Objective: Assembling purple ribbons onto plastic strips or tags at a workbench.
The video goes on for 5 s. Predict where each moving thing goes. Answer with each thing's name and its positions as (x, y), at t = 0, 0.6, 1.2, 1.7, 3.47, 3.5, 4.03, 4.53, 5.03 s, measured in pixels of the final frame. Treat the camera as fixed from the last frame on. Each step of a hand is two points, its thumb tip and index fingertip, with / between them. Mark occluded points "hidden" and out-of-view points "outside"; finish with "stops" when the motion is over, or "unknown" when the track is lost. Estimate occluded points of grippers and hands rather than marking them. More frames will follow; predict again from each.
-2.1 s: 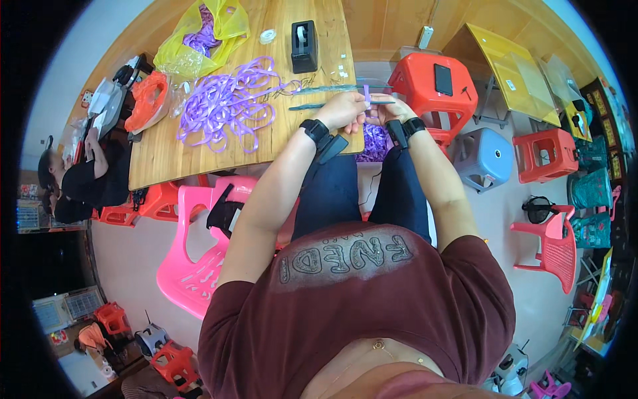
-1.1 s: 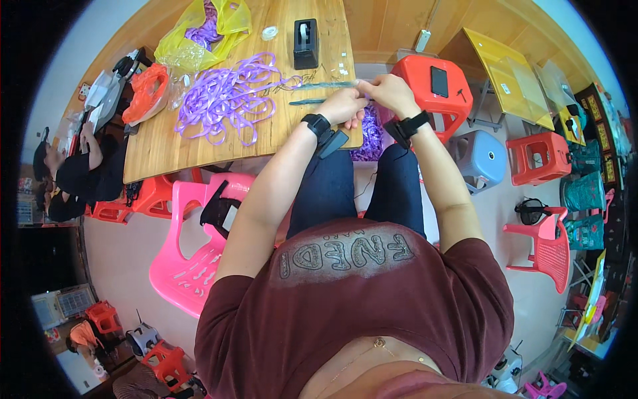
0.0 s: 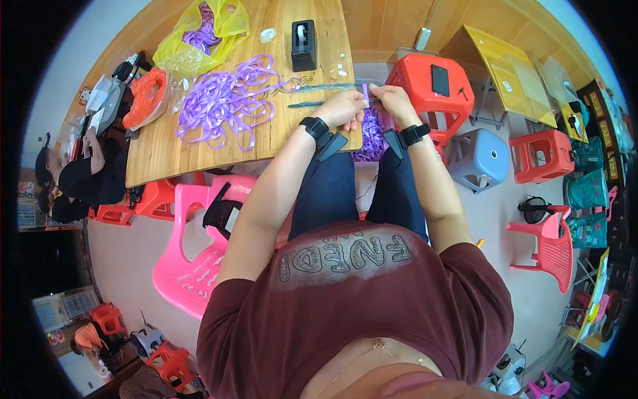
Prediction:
purple ribbon: hidden hidden (279, 85) (330, 108) (393, 80) (391, 75) (366, 93) (368, 128) (367, 139)
left hand: (368, 103)/(367, 110) (361, 100)/(367, 95) (264, 96)/(264, 90) (347, 138)/(350, 135) (377, 141)/(382, 137) (376, 139)/(381, 136) (362, 92)/(368, 81) (363, 91)/(368, 80) (365, 177)/(368, 172)
right hand: (371, 89)/(370, 97) (397, 98)/(394, 103) (387, 114)/(387, 107) (351, 147)/(350, 125) (397, 86)/(392, 79) (396, 84)/(391, 76) (367, 99)/(361, 94) (371, 170)/(364, 173) (367, 189)/(360, 194)

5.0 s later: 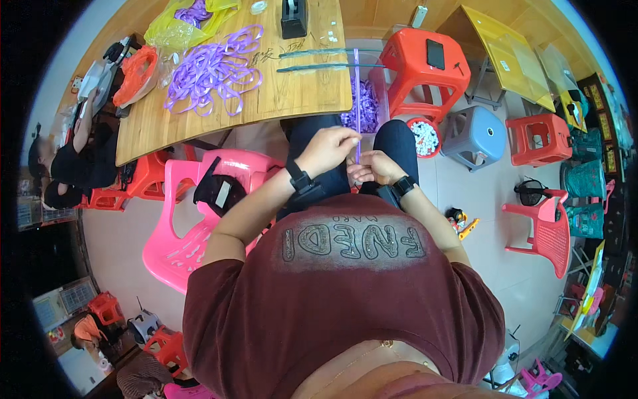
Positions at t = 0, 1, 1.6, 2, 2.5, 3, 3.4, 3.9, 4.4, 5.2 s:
purple ribbon: (357, 105) (364, 107) (361, 105) (363, 103) (363, 102) (355, 32) (360, 54) (359, 64) (359, 83) (363, 49)
left hand: (355, 141)/(358, 136) (371, 154)/(367, 161) (366, 166)/(365, 172) (366, 167)/(369, 170) (372, 158)/(370, 165) (339, 55)/(341, 53) (355, 53)/(357, 51) stops
right hand: (358, 157)/(350, 162) (364, 114)/(359, 118) (360, 115)/(357, 120) (363, 109)/(358, 114) (373, 121)/(362, 109) (359, 16)/(352, 12) (358, 48)/(356, 46) (358, 81)/(354, 79) (358, 122)/(358, 115) (367, 47)/(361, 36)

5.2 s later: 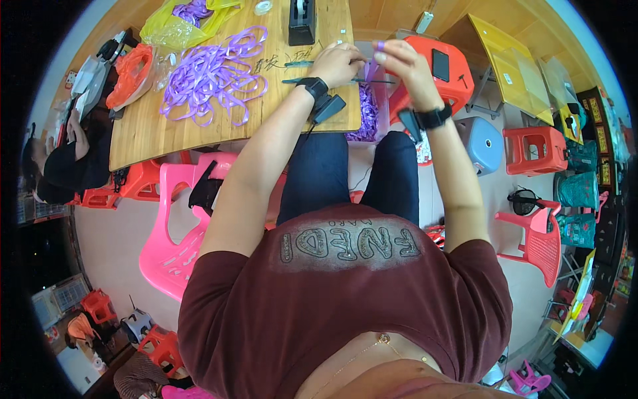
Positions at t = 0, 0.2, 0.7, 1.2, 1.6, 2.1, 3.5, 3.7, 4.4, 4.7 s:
small piece of clear tape: hidden hidden hidden hidden hidden hidden hidden hidden (302, 10) (308, 33)
left hand: (362, 63)/(363, 61) (360, 64)/(360, 62) (361, 62)/(363, 59) (360, 63)/(364, 63) (361, 62)/(364, 62) (359, 62)/(363, 62) (368, 73)/(368, 88) (369, 78)/(365, 92) (369, 89)/(362, 99) (371, 85)/(367, 97)
right hand: (380, 63)/(374, 50) (369, 46)/(366, 39) (365, 57)/(361, 56) (366, 83)/(358, 79) (370, 83)/(362, 84) (372, 80)/(361, 78) (369, 60)/(368, 70) (328, 17)/(328, 23) (302, 14)/(305, 21) (307, 34)/(311, 41)

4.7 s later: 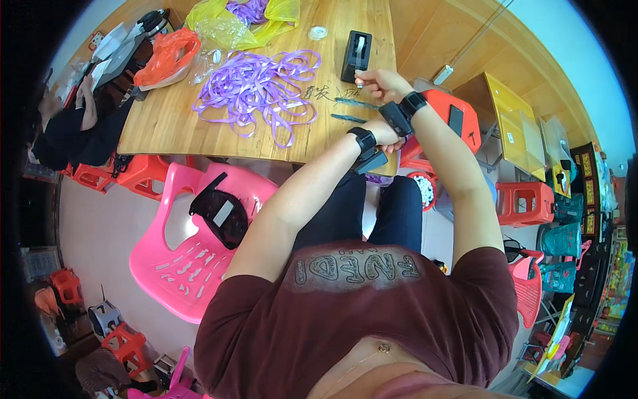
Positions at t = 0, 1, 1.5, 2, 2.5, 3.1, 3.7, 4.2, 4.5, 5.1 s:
right hand: (356, 74)/(358, 82) (406, 120)/(411, 119) (406, 120)/(408, 114) (405, 117)/(399, 113) (411, 123)/(404, 123) (403, 123)/(394, 124) (407, 115)/(404, 126) (407, 120)/(403, 123) (403, 121)/(394, 125) (408, 122)/(394, 118)

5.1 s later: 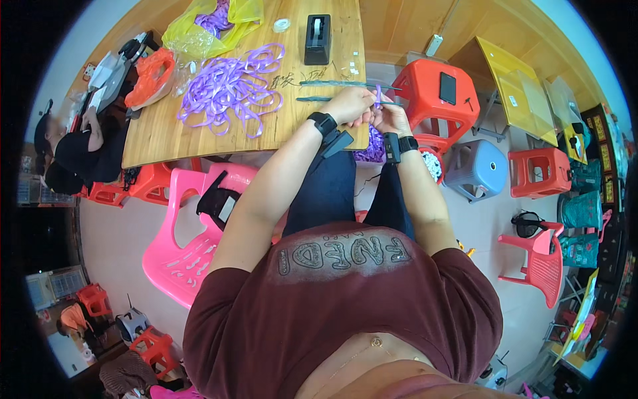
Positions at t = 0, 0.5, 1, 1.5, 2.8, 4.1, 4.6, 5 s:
purple ribbon: (378, 97) (409, 101) hidden hidden hidden hidden hidden hidden
purple ribbon: hidden hidden hidden (263, 101) (344, 105) (356, 120) (322, 114) (330, 119)
left hand: (373, 96)/(370, 111) (371, 95)/(376, 100) (370, 104)/(376, 107) (280, 112)/(278, 105) (240, 79)/(237, 66) (310, 108)/(313, 103) (229, 83)/(227, 75) (281, 109)/(283, 102)
right hand: (380, 92)/(366, 90) (415, 95)/(406, 97) (390, 97)/(390, 95) (412, 123)/(409, 120) (432, 123)/(418, 132) (433, 131)/(420, 142) (416, 126)/(404, 137) (406, 123)/(394, 135)

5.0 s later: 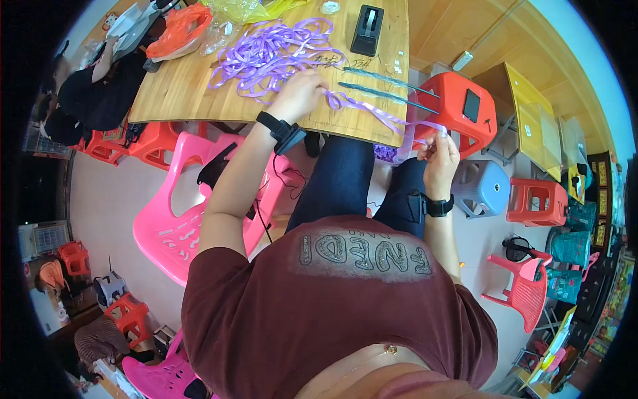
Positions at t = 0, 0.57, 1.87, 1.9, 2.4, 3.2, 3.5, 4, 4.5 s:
purple ribbon: (371, 110) (387, 112) (443, 117) (442, 114) (422, 95) (402, 138) (401, 138) (401, 144) (398, 143)
left hand: (320, 88)/(323, 83) (347, 96)/(344, 92) (408, 173)/(412, 169) (408, 171)/(412, 167) (412, 102)/(420, 94) (413, 98)/(419, 89) (399, 163)/(402, 158) (396, 174)/(396, 173) (386, 182)/(382, 188)
right hand: (445, 132)/(431, 141) (439, 139)/(428, 146) (448, 111)/(444, 100) (447, 108)/(442, 98) (418, 94)/(412, 87) (383, 183)/(377, 186) (383, 190)/(377, 194) (385, 196)/(378, 202) (401, 136)/(394, 139)

